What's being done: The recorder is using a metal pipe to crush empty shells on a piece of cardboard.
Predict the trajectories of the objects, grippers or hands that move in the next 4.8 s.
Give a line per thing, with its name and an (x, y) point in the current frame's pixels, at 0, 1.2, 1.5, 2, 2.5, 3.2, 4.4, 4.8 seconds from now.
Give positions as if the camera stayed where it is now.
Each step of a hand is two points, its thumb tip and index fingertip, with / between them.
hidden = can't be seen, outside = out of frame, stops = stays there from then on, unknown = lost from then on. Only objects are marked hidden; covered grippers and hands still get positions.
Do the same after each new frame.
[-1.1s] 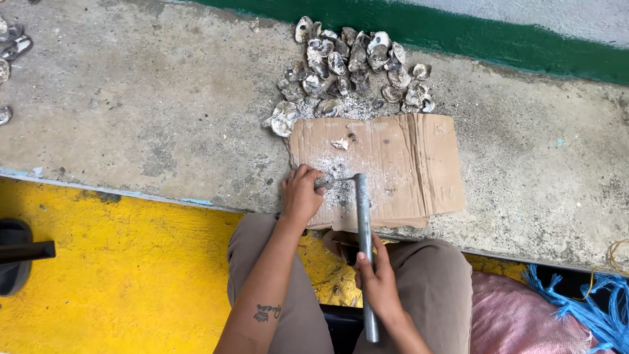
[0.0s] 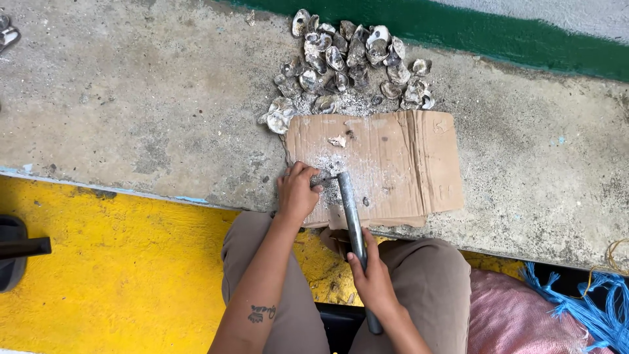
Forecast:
metal pipe with a spike: (358, 252) (370, 245) (368, 246) (362, 245) (363, 240) (364, 246) (362, 245) (358, 248)
small gray oyster shell: (317, 180) (311, 182) (36, 29) hidden hidden hidden hidden hidden
white and gray oyster shell: (310, 81) (310, 81) (310, 81) (310, 81) (312, 71) (309, 160) (321, 168) (322, 172)
left hand: (320, 189)/(318, 173) (312, 192)/(310, 172) (55, 53)/outside (278, 90)/(276, 90) (310, 83)/(308, 82) (302, 171)/(311, 166) (308, 167)/(311, 153) (310, 174)/(316, 158)
right hand: (349, 255)/(364, 230) (362, 246)/(378, 225) (361, 248)/(376, 226) (354, 246)/(369, 225) (355, 245)/(372, 226) (356, 248)/(373, 223) (354, 250)/(370, 223) (350, 251)/(366, 224)

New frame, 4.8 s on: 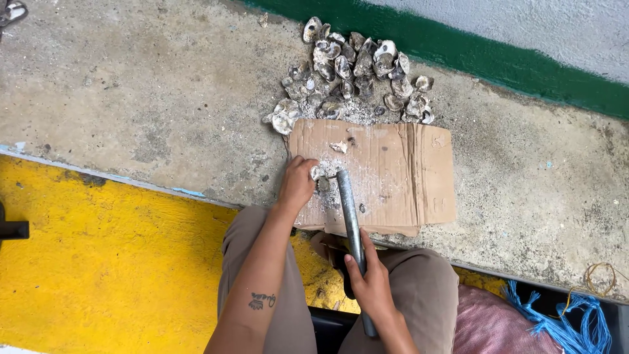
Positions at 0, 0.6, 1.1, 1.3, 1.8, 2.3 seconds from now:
metal pipe with a spike: (356, 252) (358, 248) (364, 245) (357, 249) (365, 247) (372, 245)
left hand: (309, 176)/(316, 160) (321, 193)/(320, 160) stops
right hand: (348, 254)/(365, 228) (350, 254)/(368, 228) (357, 254)/(375, 226) (350, 253)/(366, 225) (357, 258)/(377, 229) (362, 260)/(384, 231)

